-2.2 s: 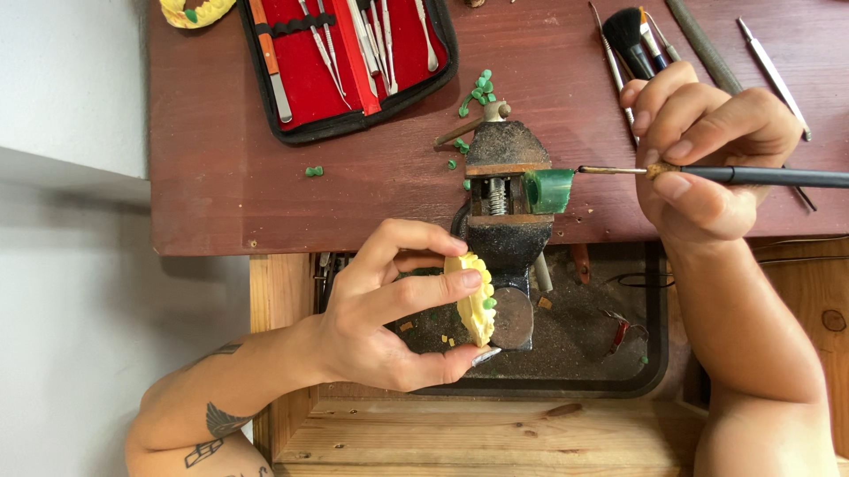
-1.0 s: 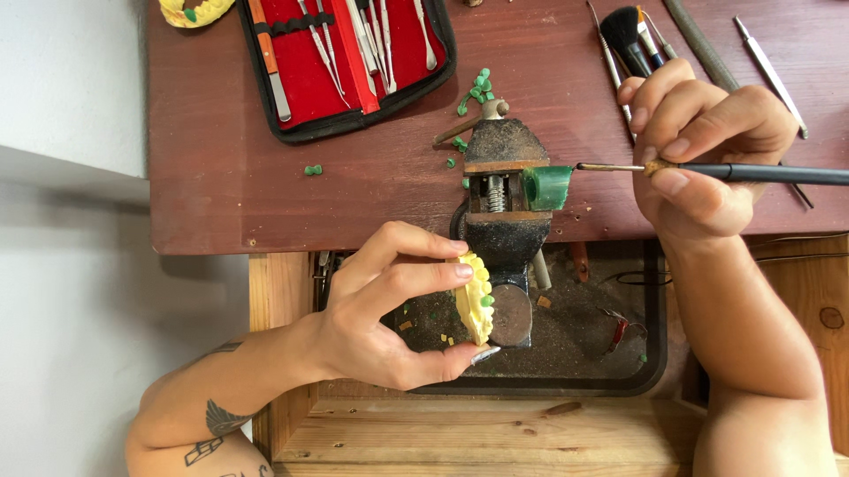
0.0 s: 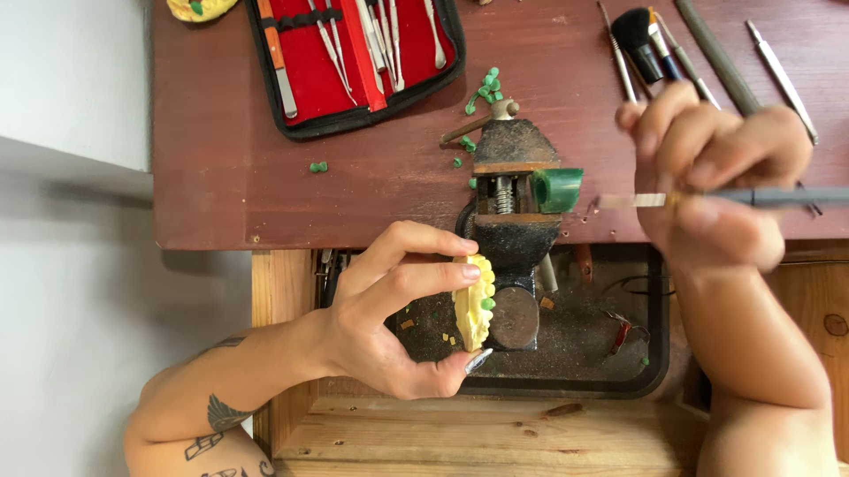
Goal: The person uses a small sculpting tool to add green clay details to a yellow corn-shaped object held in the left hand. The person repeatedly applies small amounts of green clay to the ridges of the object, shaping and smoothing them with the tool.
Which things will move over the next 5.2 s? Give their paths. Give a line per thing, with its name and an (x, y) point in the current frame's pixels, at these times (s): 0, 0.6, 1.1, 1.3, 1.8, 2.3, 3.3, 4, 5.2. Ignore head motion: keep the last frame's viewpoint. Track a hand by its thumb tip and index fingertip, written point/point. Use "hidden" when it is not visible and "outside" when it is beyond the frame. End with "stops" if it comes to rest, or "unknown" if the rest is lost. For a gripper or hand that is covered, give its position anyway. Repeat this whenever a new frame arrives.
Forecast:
black-handled wax sculpting pen: (736, 197) (662, 297) stops
left hand: (473, 345)/(469, 277) (492, 339)/(472, 277) stops
right hand: (688, 214)/(711, 177) (594, 302)/(615, 293) (587, 313)/(607, 298) stops

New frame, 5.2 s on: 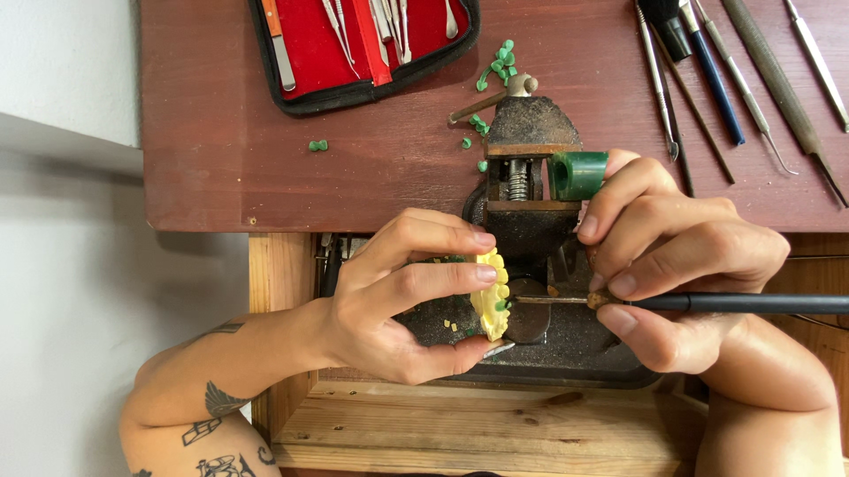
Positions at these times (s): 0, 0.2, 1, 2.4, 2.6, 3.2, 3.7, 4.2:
left hand: (500, 334)/(486, 276) (500, 331)/(486, 276) (500, 331)/(486, 277) (501, 334)/(488, 276) (501, 337)/(488, 276) (505, 352)/(487, 271) stops

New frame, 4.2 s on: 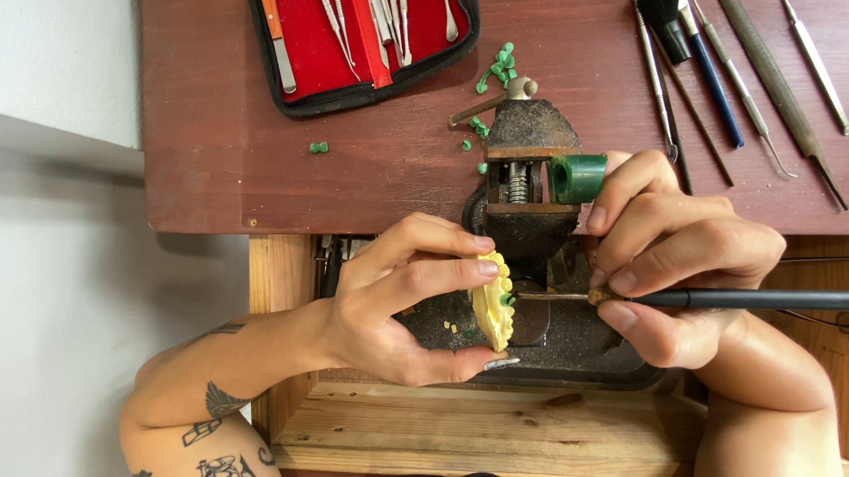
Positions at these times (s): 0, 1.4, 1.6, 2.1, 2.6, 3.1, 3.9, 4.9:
yellow dental arch model: (494, 301) (492, 300) (492, 301) (492, 302) (487, 304) (471, 314) stops
left hand: (504, 353)/(486, 273) (501, 353)/(486, 272) (501, 352)/(486, 271) (498, 351)/(486, 270) (487, 353)/(492, 270) (435, 356)/(501, 279) stops

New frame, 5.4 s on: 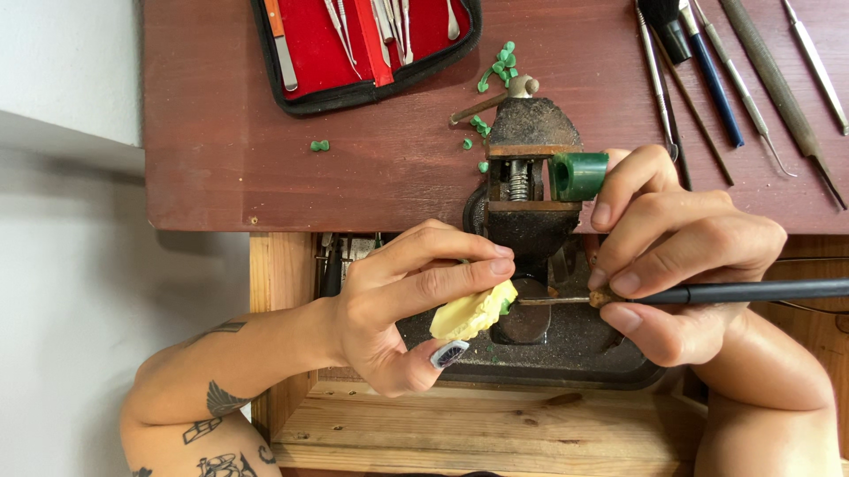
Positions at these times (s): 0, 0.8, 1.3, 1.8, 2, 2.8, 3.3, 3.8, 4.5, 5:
yellow dental arch model: (474, 307) (467, 314) (476, 287) (485, 281) (486, 284) (477, 273) (478, 275) (484, 276) (483, 276) (478, 269)
black-handled wax sculpting pen: (686, 294) (724, 268) (759, 155) (753, 153) (754, 154) (757, 155) (758, 155) (757, 153) (758, 151) (715, 283)
left hand: (438, 346)/(500, 269) (422, 370)/(493, 273) (487, 330)/(479, 271) (490, 318)/(479, 273) (490, 318)/(479, 273) (481, 311)/(473, 267) (487, 312)/(477, 261) (497, 328)/(479, 261) (492, 324)/(475, 243) (484, 312)/(469, 245)
right hand: (606, 308)/(626, 293) (669, 290)/(684, 265) (718, 169)/(745, 136) (710, 166)/(733, 134) (709, 166)/(735, 138) (705, 168)/(731, 139) (708, 169)/(731, 138) (706, 167)/(732, 138) (706, 163)/(729, 135) (643, 298)/(667, 275)

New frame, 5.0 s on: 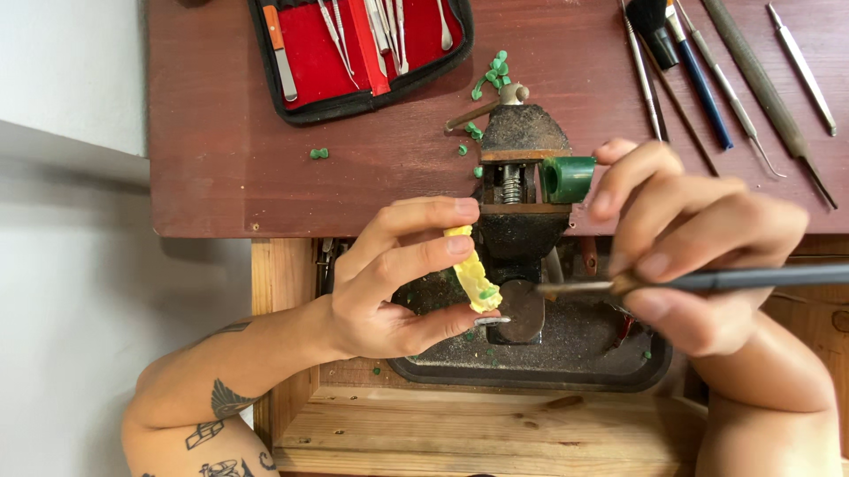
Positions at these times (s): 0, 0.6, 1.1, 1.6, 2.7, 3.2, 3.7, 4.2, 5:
black-handled wax sculpting pen: (700, 281) (672, 289) stops
right hand: (632, 297)/(655, 274) (596, 293)/(622, 282) (594, 295)/(618, 284) (598, 293)/(623, 282) (596, 285)/(619, 278) (596, 299)/(618, 284) (597, 300)/(617, 285) (598, 296)/(619, 282) (594, 290)/(619, 280)

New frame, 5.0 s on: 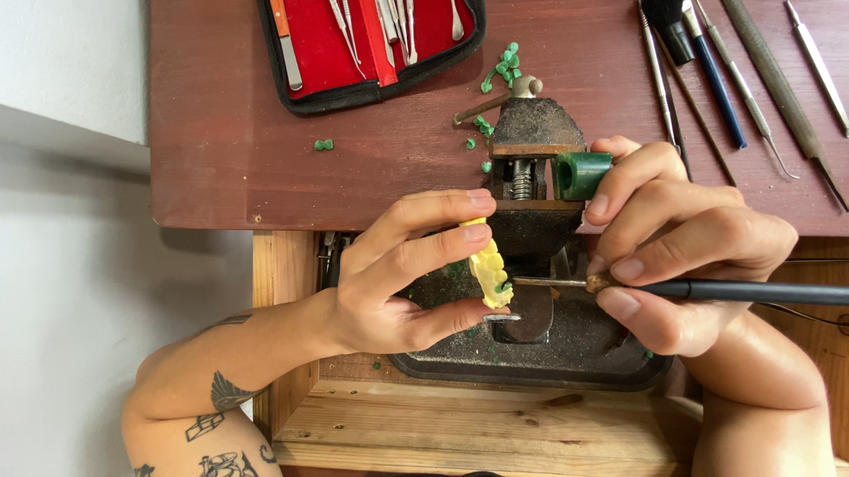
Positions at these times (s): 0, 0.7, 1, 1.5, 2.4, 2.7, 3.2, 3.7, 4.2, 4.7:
yellow dental arch model: (488, 266) (488, 265) (486, 265) (487, 264) (486, 268) (464, 272) (446, 286) (481, 286) (480, 276) (475, 276)
black-handled wax sculpting pen: (683, 289) (688, 286) (690, 286) (691, 286) (722, 273) (780, 161) (783, 146) (769, 156) (763, 155) (761, 156)
left hand: (492, 304)/(480, 238) (489, 307)/(480, 236) (492, 306)/(479, 236) (492, 306)/(480, 236) (501, 310)/(480, 234) (460, 314)/(460, 224) (394, 327)/(458, 240) (423, 315)/(464, 263) (449, 271)/(471, 216) (457, 278)/(460, 226)
right hand: (606, 290)/(632, 280) (612, 287)/(636, 280) (613, 285)/(640, 275) (612, 285)/(641, 275) (650, 281)/(678, 262) (750, 171)/(770, 139) (741, 154)/(758, 117) (714, 164)/(735, 138) stops

